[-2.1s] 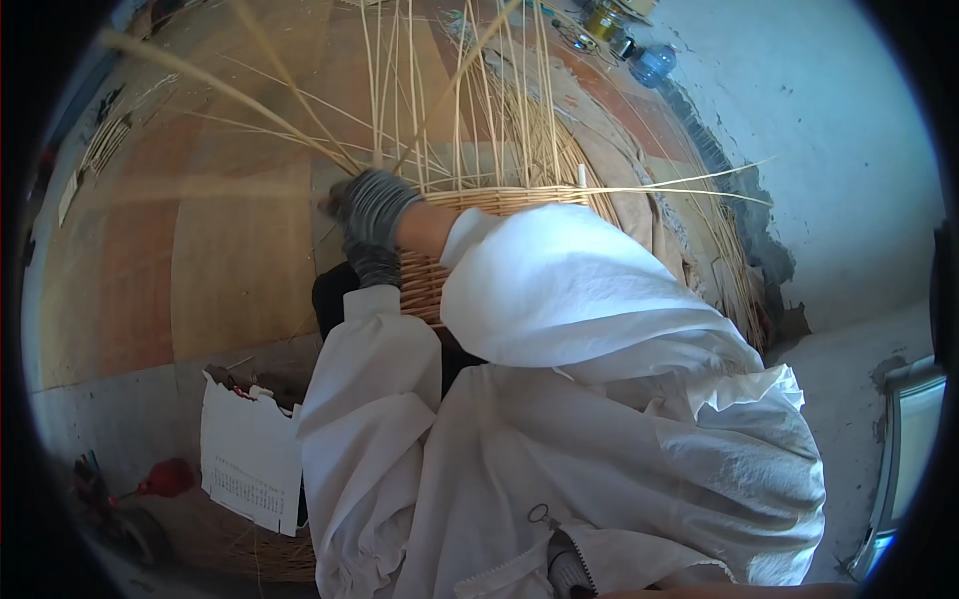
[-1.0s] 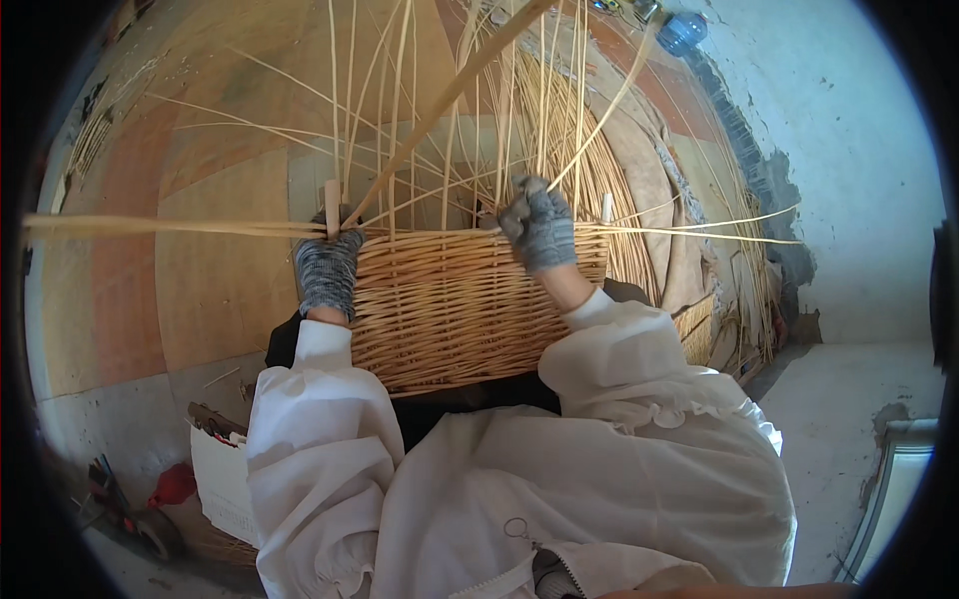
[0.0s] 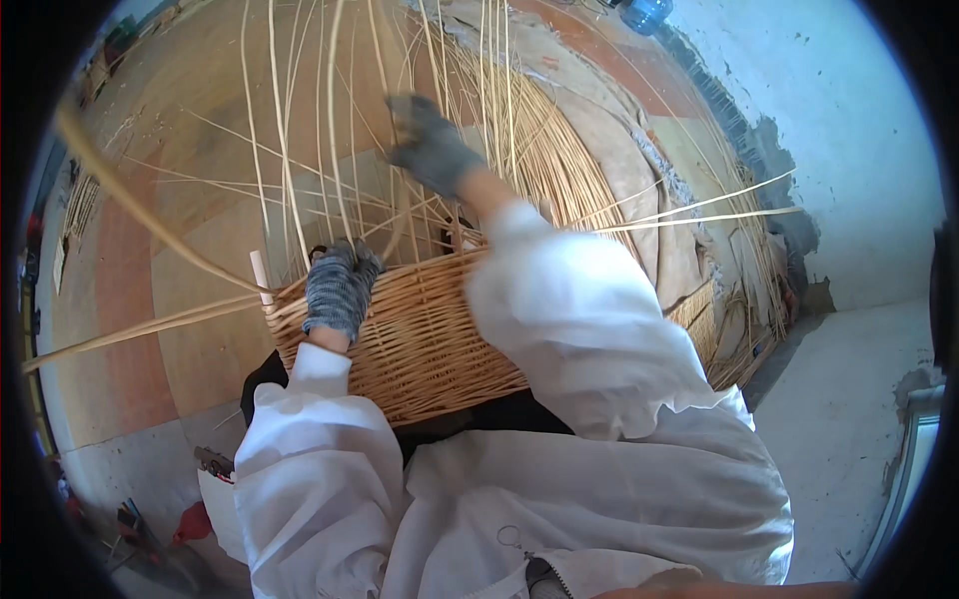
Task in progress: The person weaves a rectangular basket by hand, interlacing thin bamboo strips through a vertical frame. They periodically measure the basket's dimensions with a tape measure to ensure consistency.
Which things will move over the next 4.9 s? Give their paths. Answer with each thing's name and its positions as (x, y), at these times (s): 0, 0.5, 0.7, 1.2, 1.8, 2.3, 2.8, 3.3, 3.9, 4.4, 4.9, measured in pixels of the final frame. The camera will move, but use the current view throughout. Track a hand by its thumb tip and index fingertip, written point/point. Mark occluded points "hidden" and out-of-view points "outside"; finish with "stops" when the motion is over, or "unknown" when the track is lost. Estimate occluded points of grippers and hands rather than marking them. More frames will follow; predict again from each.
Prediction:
rectangular woven basket: (420, 332) (436, 318) (401, 321) (391, 326) (382, 337) (400, 335) (381, 333) (401, 330) (412, 322) (447, 321) (484, 304)
left hand: (376, 267)/(362, 264) (401, 236)/(365, 216) (495, 264)/(476, 215) (469, 281)/(444, 246) (312, 299)/(292, 285) (313, 295)/(289, 276) (298, 302)/(272, 298) (338, 317)/(323, 284) (344, 247)/(337, 252) (456, 266)/(439, 223) (509, 214)/(498, 174)
right hand: (406, 156)/(410, 129) (550, 205)/(551, 189) (527, 180)/(527, 167) (599, 231)/(596, 212) (367, 189)/(365, 180) (468, 284)/(445, 263) (347, 195)/(338, 193) (415, 204)/(401, 216) (444, 195)/(444, 182) (463, 138)/(462, 122) (570, 176)/(560, 173)

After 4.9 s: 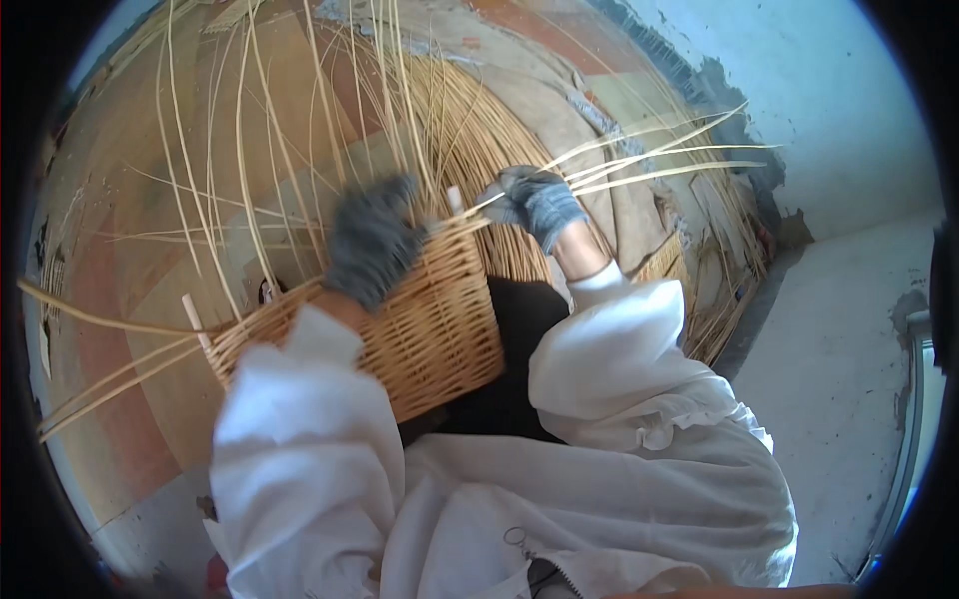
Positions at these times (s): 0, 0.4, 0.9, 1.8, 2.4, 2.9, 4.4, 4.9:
rectangular woven basket: (402, 326) (327, 346) (310, 394) (313, 396) (321, 385) (323, 383) (386, 337) (348, 364)
left hand: (406, 224)/(386, 185) (466, 261)/(432, 240) (177, 342)/(181, 323) (232, 365)/(212, 352) (239, 325)/(238, 322) (233, 357)/(210, 349) (372, 245)/(349, 240) (315, 329)/(281, 311)
right hand: (460, 166)/(450, 166) (532, 204)/(538, 192) (231, 305)/(222, 272) (251, 323)/(252, 326) (199, 207)/(202, 163) (348, 238)/(348, 237) (381, 157)/(378, 121) (466, 219)/(463, 201)

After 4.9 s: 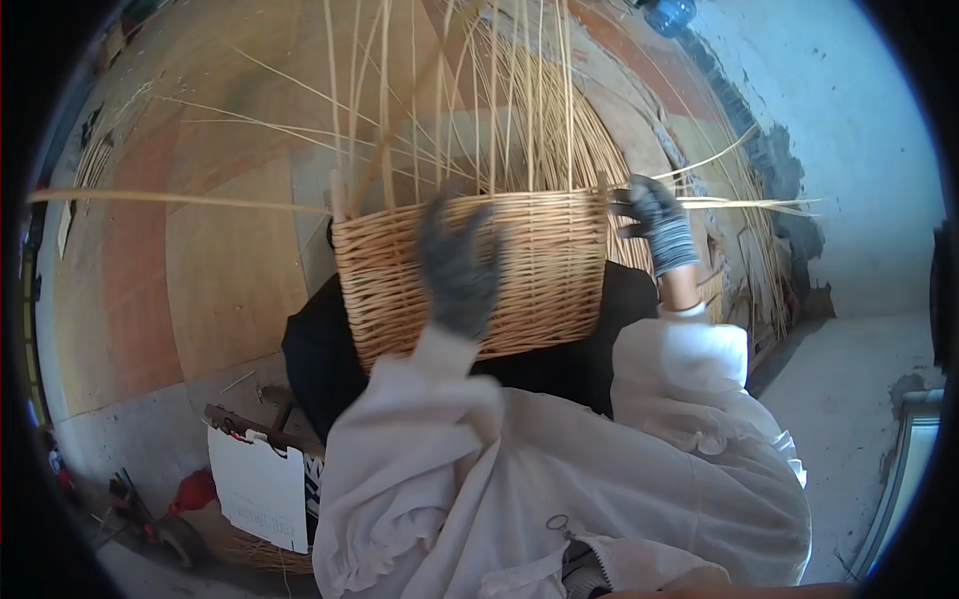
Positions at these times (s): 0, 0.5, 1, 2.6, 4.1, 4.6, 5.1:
rectangular woven basket: (502, 273) (396, 331) (431, 293) (447, 292) (517, 270) (487, 261) (502, 259)
left hand: (483, 233)/(453, 208) (344, 256)/(315, 234) (350, 239)/(354, 230) (394, 234)/(383, 234) (509, 90)/(482, 62) (599, 237)/(573, 188) (634, 223)/(620, 195)
right hand: (622, 192)/(617, 179) (217, 303)/(215, 289) (320, 87)/(315, 88) (515, 191)/(496, 187) (598, 184)/(591, 185) (609, 160)/(598, 149) (667, 192)/(657, 178)

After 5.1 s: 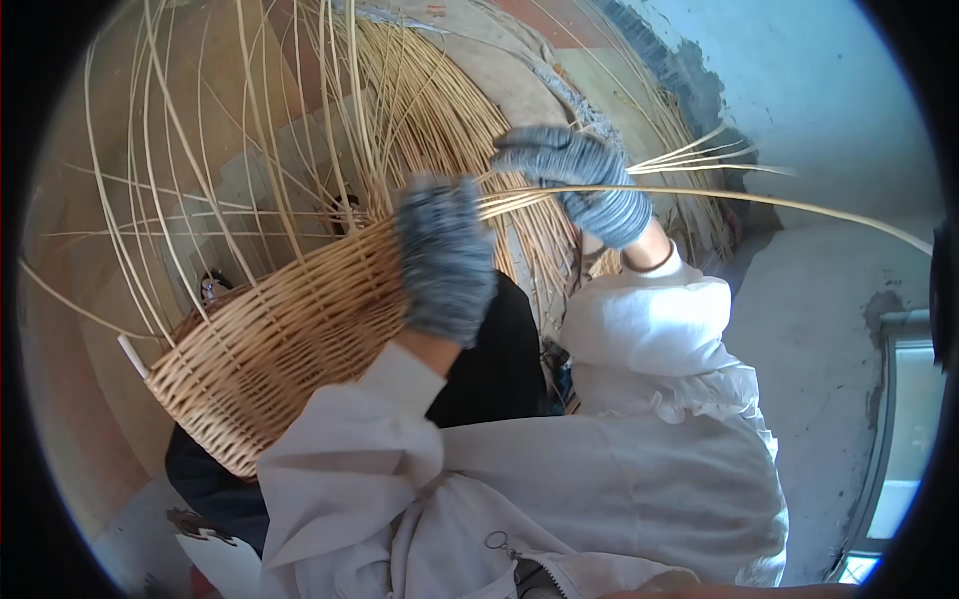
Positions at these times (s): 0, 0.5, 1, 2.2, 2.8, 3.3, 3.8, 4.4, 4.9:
rectangular woven basket: (315, 329) (284, 341) (315, 350) (250, 444) (267, 403) (298, 391) (311, 378) (323, 372) (285, 349)
left hand: (489, 222)/(460, 188) (353, 241)/(356, 233) (250, 302)/(211, 267) (154, 381)/(160, 346) (178, 345)/(175, 340) (193, 359)/(180, 341) (298, 333)/(238, 279) (298, 323)/(260, 301) (381, 250)/(331, 203)
right hand: (520, 175)/(499, 159) (405, 209)/(410, 206) (421, 205)/(419, 200) (142, 479)/(157, 458) (142, 182)/(155, 127) (270, 280)/(265, 271) (218, 198)/(204, 195) (363, 248)/(360, 236) (354, 138)/(352, 105)

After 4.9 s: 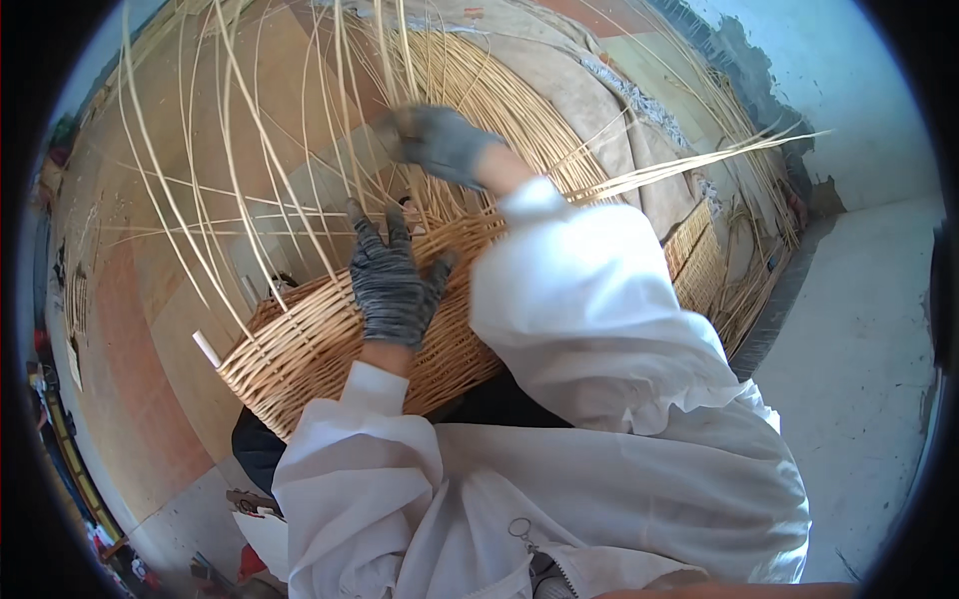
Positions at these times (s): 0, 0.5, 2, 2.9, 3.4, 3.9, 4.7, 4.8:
rectangular woven basket: (348, 326) (343, 349) (293, 417) hidden (351, 251) (325, 294) (359, 343) (347, 346)
left hand: (432, 238)/(385, 199) (458, 269)/(417, 241) (301, 529)/(258, 529) outside outside (67, 229)/(98, 193) (215, 355)/(195, 332) (204, 330)/(182, 316)
right hand: (399, 143)/(394, 116) (553, 270)/(545, 258) outside (507, 29)/(504, 30) (650, 111)/(663, 112) (381, 110)/(407, 62) (340, 112)/(361, 75) (339, 123)/(358, 84)

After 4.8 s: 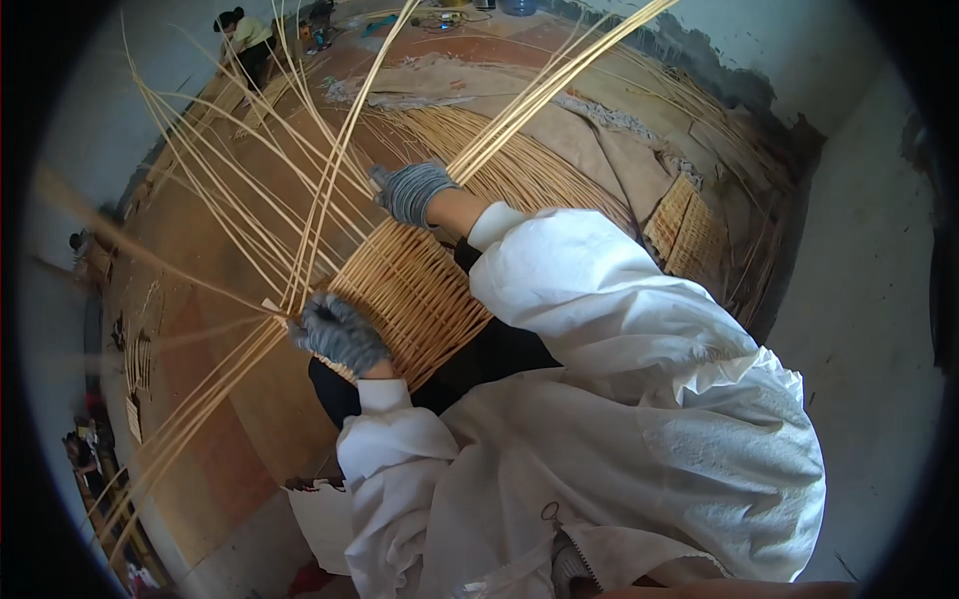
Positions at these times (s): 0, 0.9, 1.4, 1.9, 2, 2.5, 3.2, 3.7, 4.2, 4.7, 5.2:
rectangular woven basket: (405, 299) (429, 277) (405, 278) (395, 317) (395, 317) (403, 313) (404, 313) (403, 310) (403, 293) (363, 240) (371, 235)
blue and white tape measure: hidden (623, 326) (581, 339) (525, 355) (519, 354) (529, 199) (433, 157) (429, 167) (592, 338) (505, 117) (472, 79)
left hand: (329, 296)/(315, 292) (409, 244)/(377, 218) (472, 331)/(458, 308) (495, 356)/(490, 348) (484, 368)/(478, 362) (279, 351)/(281, 347) (266, 322)/(275, 331) (260, 325)/(271, 337) (392, 204)/(383, 222) (192, 250)/(206, 242) (184, 245)/(196, 234)
right hand: (389, 197)/(393, 177) (640, 363)/(643, 362) (571, 299)/(569, 290) (531, 377)/(519, 346) (517, 381)/(505, 351) (444, 229)/(443, 231) (429, 166)/(431, 160) (430, 167)/(426, 161) (601, 332)/(598, 339) (504, 91)/(496, 108) (423, 34)/(417, 48)

